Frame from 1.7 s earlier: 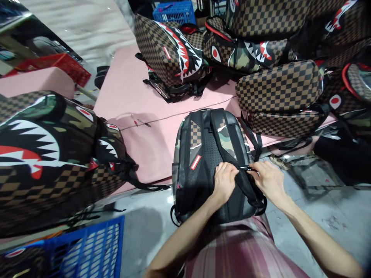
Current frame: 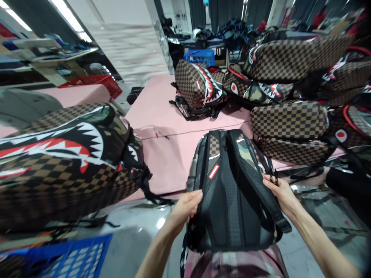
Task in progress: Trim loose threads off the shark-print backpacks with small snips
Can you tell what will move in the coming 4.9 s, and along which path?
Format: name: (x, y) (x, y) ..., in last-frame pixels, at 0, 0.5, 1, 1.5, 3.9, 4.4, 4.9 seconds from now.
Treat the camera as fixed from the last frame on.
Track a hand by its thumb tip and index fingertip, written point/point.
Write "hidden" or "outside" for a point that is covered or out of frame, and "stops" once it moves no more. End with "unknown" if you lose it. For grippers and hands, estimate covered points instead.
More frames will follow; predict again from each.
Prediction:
checkered camo backpack with black padded back: (230, 192) (232, 165) (237, 154) (239, 161) (232, 180) (230, 185) (233, 187)
small thread snips: (273, 178) (269, 148) (271, 149) (279, 151) (275, 155) (282, 155) (252, 163)
left hand: (206, 193)/(209, 195) (226, 120)/(226, 116) (251, 118)/(244, 123) (252, 122)/(243, 124) unknown
right hand: (264, 180)/(261, 177) (257, 150)/(258, 153) (262, 153)/(263, 155) (270, 151)/(265, 154) (266, 158)/(263, 158) (270, 157)/(270, 158) (242, 168)/(241, 162)

